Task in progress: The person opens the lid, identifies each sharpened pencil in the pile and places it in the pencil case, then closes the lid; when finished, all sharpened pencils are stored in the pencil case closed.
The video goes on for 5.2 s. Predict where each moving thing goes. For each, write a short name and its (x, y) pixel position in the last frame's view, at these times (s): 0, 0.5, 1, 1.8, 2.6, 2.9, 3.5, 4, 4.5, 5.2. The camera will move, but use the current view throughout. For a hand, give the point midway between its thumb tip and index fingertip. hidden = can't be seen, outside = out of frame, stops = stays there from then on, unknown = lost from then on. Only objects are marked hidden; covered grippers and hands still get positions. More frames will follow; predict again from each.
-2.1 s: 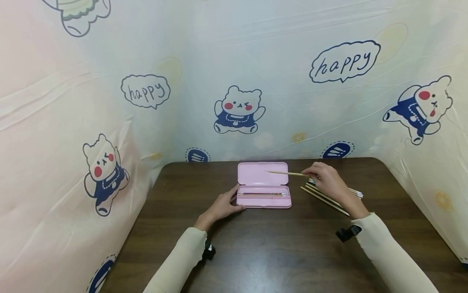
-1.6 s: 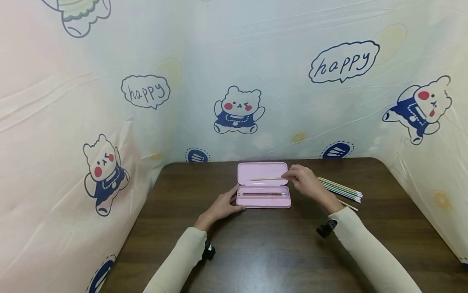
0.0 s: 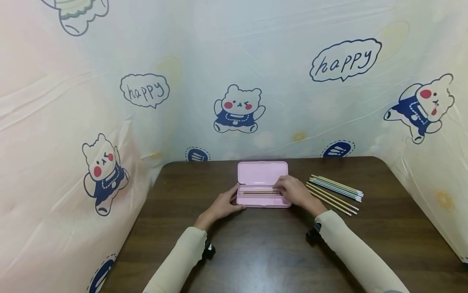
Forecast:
blue sharpened pencil: (336, 189) (336, 189) (336, 189) (336, 189) (333, 188) (333, 188) (328, 183) (310, 172) (287, 169) (267, 181)
right hand: (270, 189) (286, 177) (316, 175) (344, 193) (341, 197) (340, 197) (337, 190) (318, 177) (295, 171) (274, 180)

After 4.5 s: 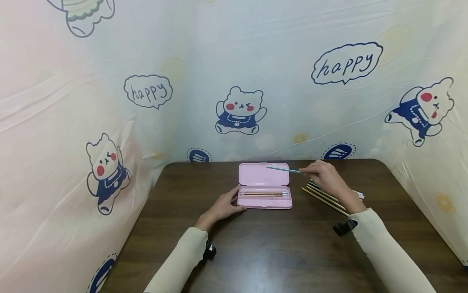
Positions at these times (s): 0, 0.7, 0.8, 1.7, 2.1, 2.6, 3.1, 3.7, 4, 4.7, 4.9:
blue sharpened pencil: (288, 170) (268, 182) (266, 185) (264, 190) stops
right hand: (297, 173) (275, 181) (273, 183) (270, 191) (271, 189) (290, 179) (317, 177) (343, 181) (346, 188) (346, 196) (346, 196)

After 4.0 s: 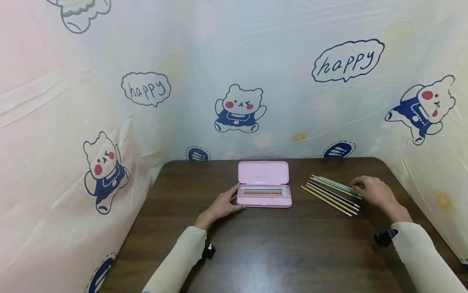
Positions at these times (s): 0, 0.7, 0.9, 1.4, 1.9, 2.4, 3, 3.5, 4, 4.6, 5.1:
blue sharpened pencil: (338, 186) (337, 187) (337, 186) (337, 186) (336, 183) (317, 172) (284, 167) (268, 175) (265, 184) stops
right hand: (346, 187) (346, 194) (346, 195) (345, 194) (343, 190) (328, 178) (297, 170) (279, 175) (273, 183) (270, 188) (271, 189)

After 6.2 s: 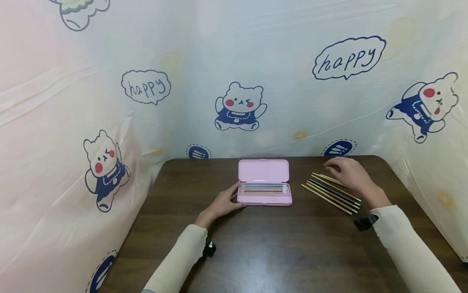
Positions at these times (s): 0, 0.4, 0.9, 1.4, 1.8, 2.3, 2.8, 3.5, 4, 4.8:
yellow sharpened pencil: (339, 182) (339, 182) (339, 182) (342, 182) (342, 182) (342, 182) (340, 179) (319, 170) (299, 168) (271, 176)
right hand: (320, 169) (338, 173) (346, 182) (346, 187) (347, 187) (348, 188) (345, 183) (326, 172) (306, 170) (276, 176)

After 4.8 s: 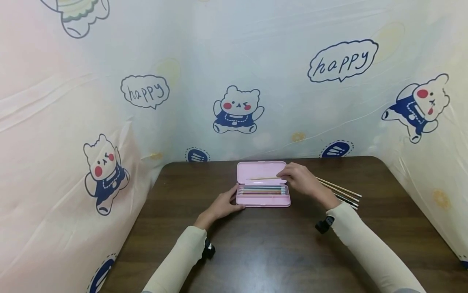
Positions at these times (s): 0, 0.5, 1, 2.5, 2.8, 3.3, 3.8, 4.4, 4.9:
pink pencil case: (263, 186) (263, 186) (263, 186) (262, 185) (262, 186) (262, 193) stops
yellow sharpened pencil: (269, 177) (263, 187) (262, 192) (262, 192) (262, 192) hidden hidden hidden hidden
right hand: (273, 178) (269, 187) (265, 196) (259, 165) (259, 168) (252, 188) (248, 201) stops

